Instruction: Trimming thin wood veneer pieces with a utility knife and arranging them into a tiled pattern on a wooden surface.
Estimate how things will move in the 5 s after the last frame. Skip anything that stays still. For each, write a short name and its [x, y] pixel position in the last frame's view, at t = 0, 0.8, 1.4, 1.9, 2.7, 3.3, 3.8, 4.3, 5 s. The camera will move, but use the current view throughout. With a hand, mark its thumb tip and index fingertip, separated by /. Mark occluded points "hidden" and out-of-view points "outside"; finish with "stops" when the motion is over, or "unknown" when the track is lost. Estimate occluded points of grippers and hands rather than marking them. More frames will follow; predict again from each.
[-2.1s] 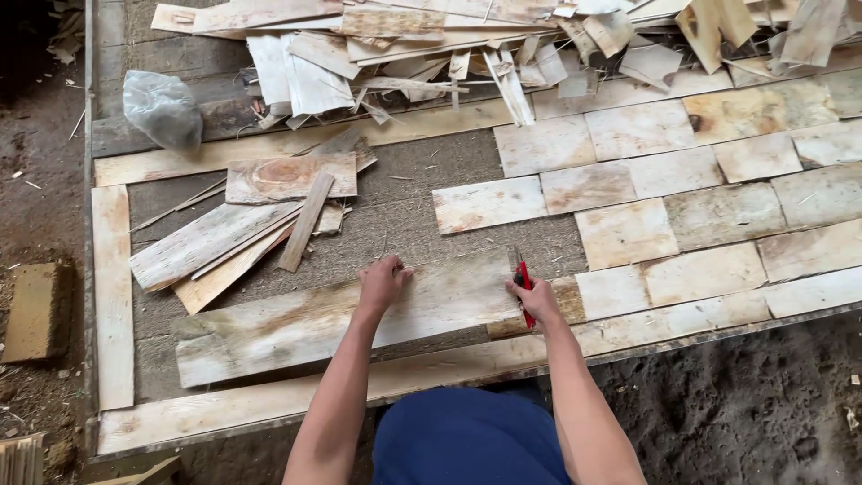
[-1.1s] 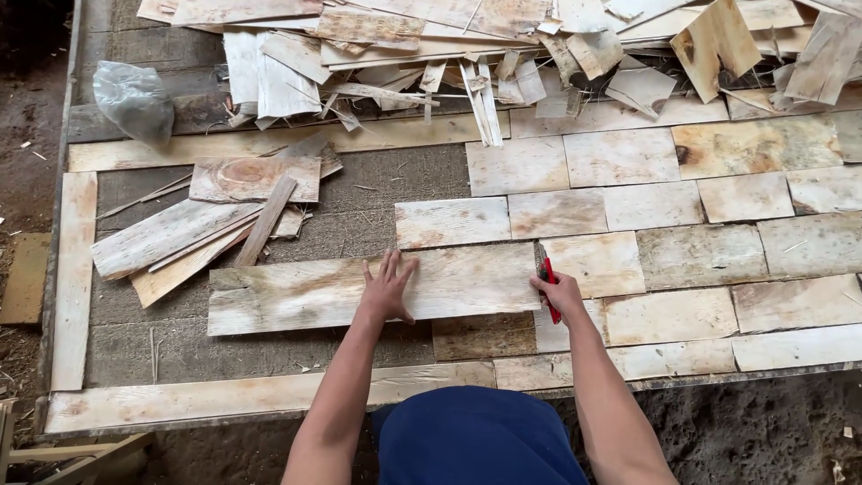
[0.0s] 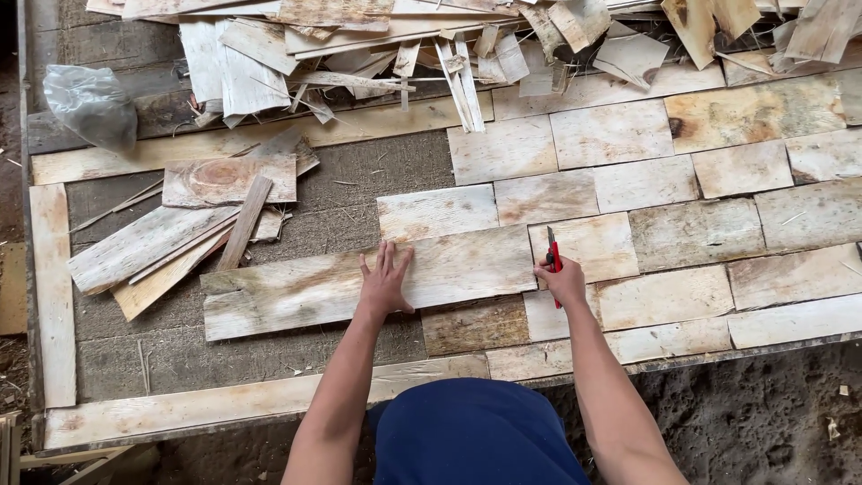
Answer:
red utility knife: [554, 261] [552, 259] [545, 255] [457, 276] [413, 282] [405, 270] [404, 269] [415, 275] [412, 276]
narrow brown veneer slat: [245, 224] [245, 224] [245, 224] [245, 224] [256, 206] [233, 179] [227, 193] stops
wide grey-white veneer plank: [148, 244] [148, 244] [148, 244] [148, 244] [148, 244] [116, 190] [122, 195] stops
yellowish tapered veneer piece: [162, 280] [162, 280] [162, 280] [162, 280] [162, 280] [124, 237] [133, 239] stops
long thin pale veneer sliver: [185, 248] [185, 248] [185, 248] [185, 248] [185, 248] [141, 214] [155, 216] stops
left hand: [414, 316]/[411, 250] [416, 314]/[412, 250] [372, 301]/[351, 276] [252, 290]/[239, 281] [240, 243]/[237, 230] [198, 206]/[197, 194] [237, 219]/[224, 205] [237, 270]/[234, 257] [249, 254]/[246, 249]
right hand: [536, 272]/[540, 264] [537, 273]/[541, 265] [531, 272]/[535, 265] [447, 288]/[446, 281] [398, 296]/[404, 288] [393, 282]/[397, 276] [391, 279]/[395, 273] [402, 286]/[402, 281] [400, 288]/[400, 282]

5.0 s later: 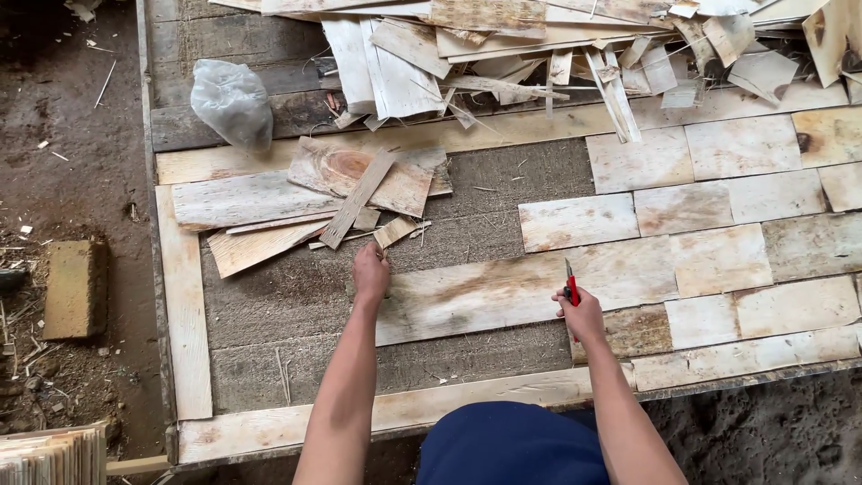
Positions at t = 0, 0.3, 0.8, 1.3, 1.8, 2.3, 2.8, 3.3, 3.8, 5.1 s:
red utility knife: [571, 288] [572, 289] [587, 294] [579, 319] [571, 324] [570, 323] [568, 323] [546, 312] [523, 305] [520, 309]
left hand: [385, 263]/[382, 258] [391, 258]/[387, 257] [378, 267]/[370, 248] [362, 320]/[352, 305] [356, 316]/[349, 304] [360, 313]/[351, 300] [361, 314]/[348, 299] [388, 319]/[390, 298] [389, 319]/[392, 306] [401, 332]/[386, 304]
right hand: [559, 300]/[555, 294] [559, 300]/[555, 294] [572, 301]/[570, 297] [561, 320]/[564, 324] [554, 328]/[557, 328] [553, 329]/[555, 328] [551, 328]/[554, 328] [527, 320]/[531, 322] [516, 317]/[517, 312] [519, 324]/[514, 312]

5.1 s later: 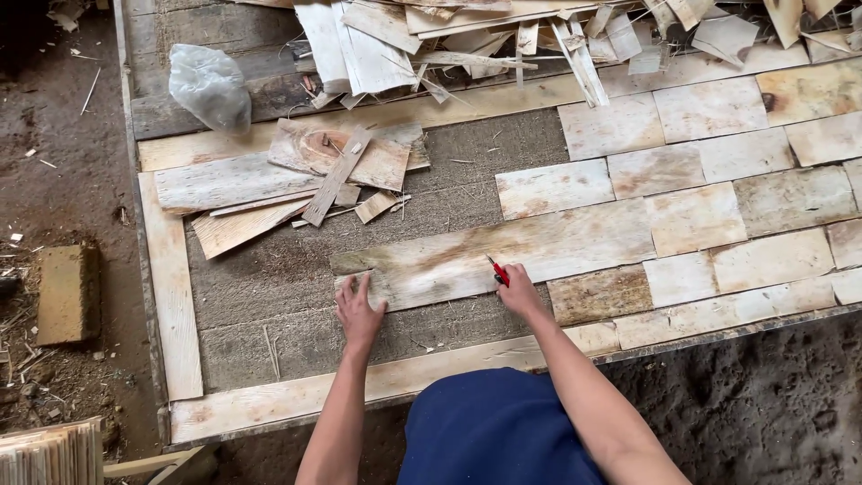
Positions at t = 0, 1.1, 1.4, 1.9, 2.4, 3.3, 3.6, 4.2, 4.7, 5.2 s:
long pale veneer strip with split end: [493, 256] [493, 256] [493, 256] [493, 256] [493, 256] [494, 258] [488, 252] [381, 226] [339, 261] [332, 267]
red utility knife: [500, 273] [555, 303] [568, 318] [585, 314] [586, 302] [603, 318] [597, 315] [469, 290] [448, 291] [445, 290]
left hand: [385, 304]/[369, 277] [459, 291]/[450, 245] [474, 260]/[473, 227] [488, 259]/[487, 224] [488, 259]/[486, 224] [469, 228]/[474, 229] [460, 219]/[473, 215] [316, 241]/[328, 231] [279, 287]/[289, 281] [275, 292]/[283, 286]
right hand: [499, 288]/[494, 278] [547, 315]/[544, 306] [562, 330]/[561, 319] [577, 322]/[574, 313] [579, 314]/[575, 303] [595, 327]/[595, 317] [581, 323]/[584, 317] [467, 305]/[468, 293] [443, 306]/[451, 304] [448, 307]/[451, 305]

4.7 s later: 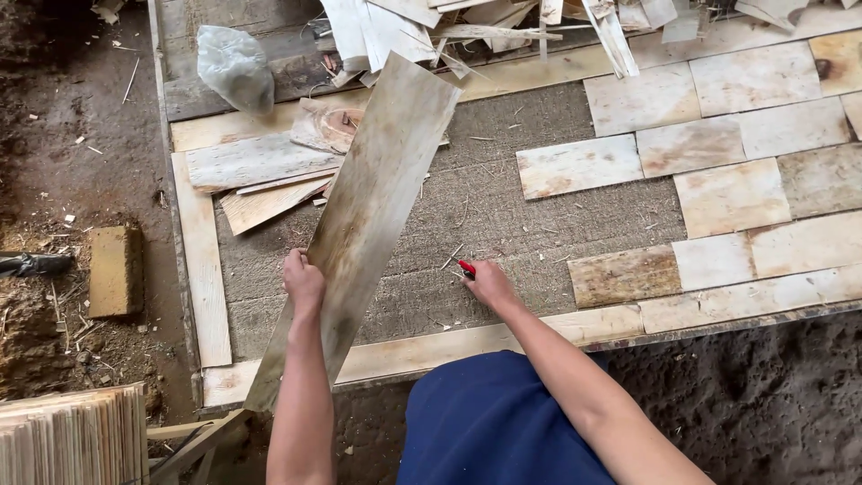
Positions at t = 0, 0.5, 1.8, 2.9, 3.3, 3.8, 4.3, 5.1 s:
long pale veneer strip with split end: [358, 236] [351, 241] [346, 250] [384, 280] [391, 280] [441, 287] [495, 264] [511, 240]
red utility knife: [466, 268] [463, 267] [443, 220] [573, 229] [591, 255] [655, 268] [697, 262] [705, 233]
left hand: [301, 259]/[310, 254] [297, 264]/[305, 259] [299, 268]/[308, 263] [334, 270]/[348, 265] [341, 270]/[358, 264] [395, 260]/[408, 256] [515, 297]/[497, 227] [539, 278]/[537, 211]
right hand: [461, 283]/[469, 281] [466, 283]/[469, 282] [429, 235]/[435, 235] [554, 215]/[558, 221] [588, 229]/[584, 241] [639, 250]/[642, 254] [677, 251]/[680, 247] [687, 231]/[689, 227]

